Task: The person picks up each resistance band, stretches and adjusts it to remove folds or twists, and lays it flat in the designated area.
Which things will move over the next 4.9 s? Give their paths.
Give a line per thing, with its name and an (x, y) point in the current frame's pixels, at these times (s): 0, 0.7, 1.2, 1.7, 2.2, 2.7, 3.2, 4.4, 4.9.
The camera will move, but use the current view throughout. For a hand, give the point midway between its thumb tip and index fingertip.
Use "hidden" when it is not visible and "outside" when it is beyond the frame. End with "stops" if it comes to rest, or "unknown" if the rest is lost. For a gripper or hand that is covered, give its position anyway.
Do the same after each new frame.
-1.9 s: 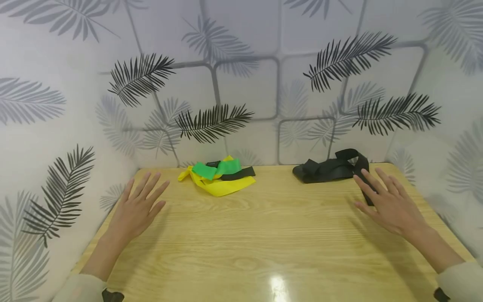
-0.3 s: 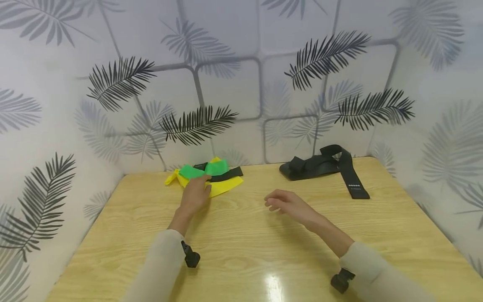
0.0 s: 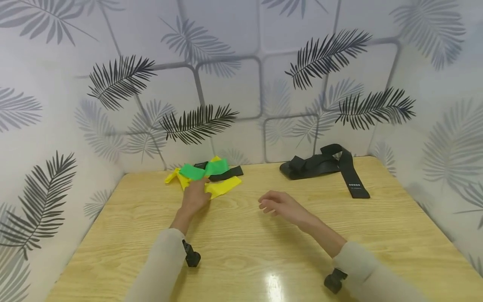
yellow resistance band: (217, 189) (203, 166) (193, 156) (210, 177) (213, 183) (210, 203) (207, 214) (207, 232) (205, 232)
left hand: (214, 184) (207, 163) (193, 148) (209, 155) (212, 156) (215, 163) (208, 171) (212, 190) (213, 191)
right hand: (261, 197) (251, 201) (245, 202) (225, 196) (219, 207) (212, 235) (210, 251) (209, 276) (209, 278)

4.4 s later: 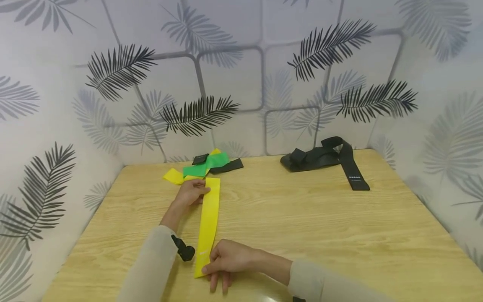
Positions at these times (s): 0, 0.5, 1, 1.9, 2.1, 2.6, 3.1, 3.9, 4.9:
yellow resistance band: (184, 178) (184, 178) (184, 178) (194, 171) (198, 166) (200, 152) (205, 154) (225, 173) (230, 185)
left hand: (213, 183) (213, 184) (204, 181) (193, 166) (194, 159) (191, 144) (197, 144) (217, 158) (233, 194)
right hand: (212, 266) (212, 269) (213, 266) (211, 234) (219, 215) (228, 212) (230, 198) (229, 163) (229, 158)

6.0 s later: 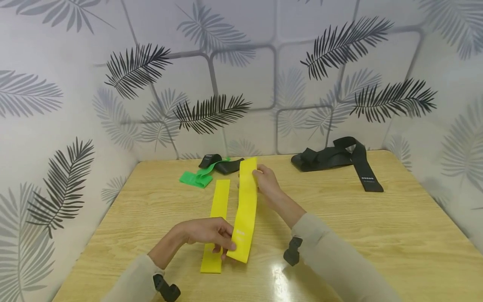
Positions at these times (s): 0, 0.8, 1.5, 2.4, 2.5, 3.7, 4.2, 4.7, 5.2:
yellow resistance band: (246, 210) (242, 223) (238, 225) stops
green resistance band: (201, 175) (201, 175) (201, 175) (201, 175) (201, 175) (208, 173) (208, 162) (215, 163) (226, 167)
left hand: (235, 242) (229, 253) (225, 257) (226, 249) (227, 233) (214, 171) (208, 157) (211, 153) (226, 155)
right hand: (253, 167) (245, 178) (243, 180) (249, 179) (251, 179) (253, 185) (251, 186) (238, 179) (234, 161)

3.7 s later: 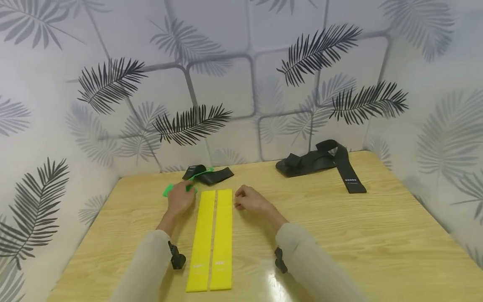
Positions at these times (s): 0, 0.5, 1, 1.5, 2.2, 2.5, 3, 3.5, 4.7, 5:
green resistance band: (189, 185) (187, 173) (193, 174) (204, 177) (218, 181) (231, 190) (225, 182) (242, 193) (248, 225) (245, 231)
left hand: (198, 182) (191, 168) (193, 163) (207, 165) (220, 182) (229, 184) (232, 182) (245, 212) (239, 270) (234, 272)
right hand: (238, 193) (236, 194) (221, 188) (217, 171) (226, 158) (226, 153) (225, 146) (243, 142) (252, 171) (249, 179)

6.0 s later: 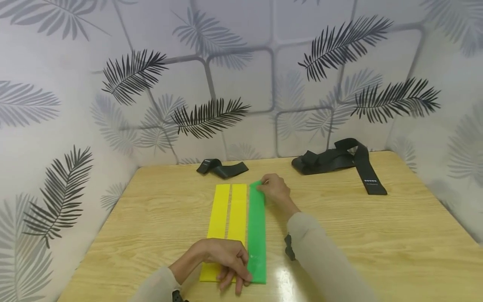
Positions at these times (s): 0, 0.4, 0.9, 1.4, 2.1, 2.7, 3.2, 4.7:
black resistance band: (222, 170) (222, 170) (222, 170) (222, 170) (222, 170) (222, 170) (223, 171) (254, 162)
left hand: (248, 272) (248, 272) (249, 271) (247, 272) (227, 191) (202, 166) (206, 171) (248, 174)
right hand: (259, 184) (258, 185) (262, 181) (263, 184) (262, 183) (263, 182) (263, 183) (252, 143)

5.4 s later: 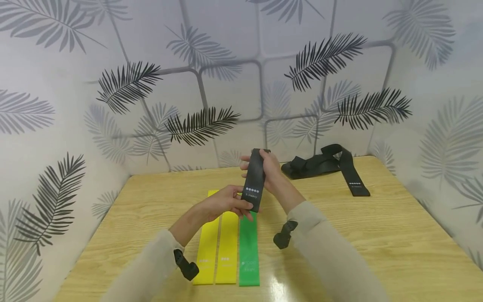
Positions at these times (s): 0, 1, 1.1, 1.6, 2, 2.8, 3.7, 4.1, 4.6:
black resistance band: (256, 172) (271, 212) (271, 215) (272, 228) (270, 234) stops
black resistance band: (300, 164) (300, 164) (300, 164) (300, 164) (300, 164) (300, 164) (300, 163) (299, 164) (318, 140)
left hand: (256, 199) (272, 254) (273, 257) (272, 269) (268, 277) (262, 273) (257, 216) (256, 211) (255, 213)
right hand: (257, 149) (272, 161) (273, 164) (269, 179) (267, 184) (266, 185) (297, 164) (297, 163) (316, 135)

